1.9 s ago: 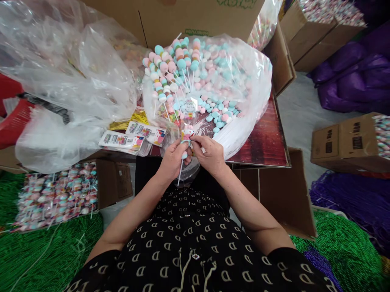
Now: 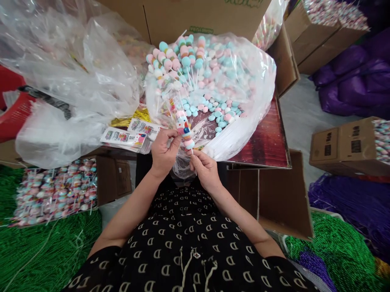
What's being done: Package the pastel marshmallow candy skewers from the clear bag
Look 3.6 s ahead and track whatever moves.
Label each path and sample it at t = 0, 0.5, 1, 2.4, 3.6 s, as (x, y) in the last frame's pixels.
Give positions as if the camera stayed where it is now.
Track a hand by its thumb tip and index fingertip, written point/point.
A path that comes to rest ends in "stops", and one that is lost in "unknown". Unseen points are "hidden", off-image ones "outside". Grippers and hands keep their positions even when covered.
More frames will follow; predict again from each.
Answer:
pastel marshmallow candy skewer: (187, 138) (185, 135) (182, 138) (186, 143) (181, 130)
clear printed candy wrapper: (180, 118) (176, 119) (166, 117) (191, 117) (173, 104)
left hand: (181, 137)/(179, 138) (181, 142)/(180, 142) (183, 125)/(184, 129) (193, 140)/(190, 146) (175, 132)/(173, 138)
right hand: (191, 155)/(184, 153) (192, 152)/(185, 150) (192, 156)/(186, 153) (193, 139)/(189, 142) (187, 155)/(181, 155)

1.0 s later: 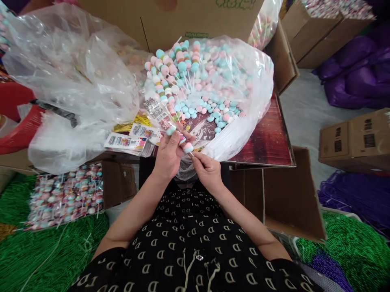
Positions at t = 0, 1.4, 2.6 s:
clear printed candy wrapper: (163, 121) (189, 119) (171, 108)
left hand: (180, 128)/(182, 131) (192, 142)/(189, 147) (174, 134)/(173, 141)
right hand: (192, 158)/(185, 154) (192, 141)/(188, 144) (186, 156)/(181, 157)

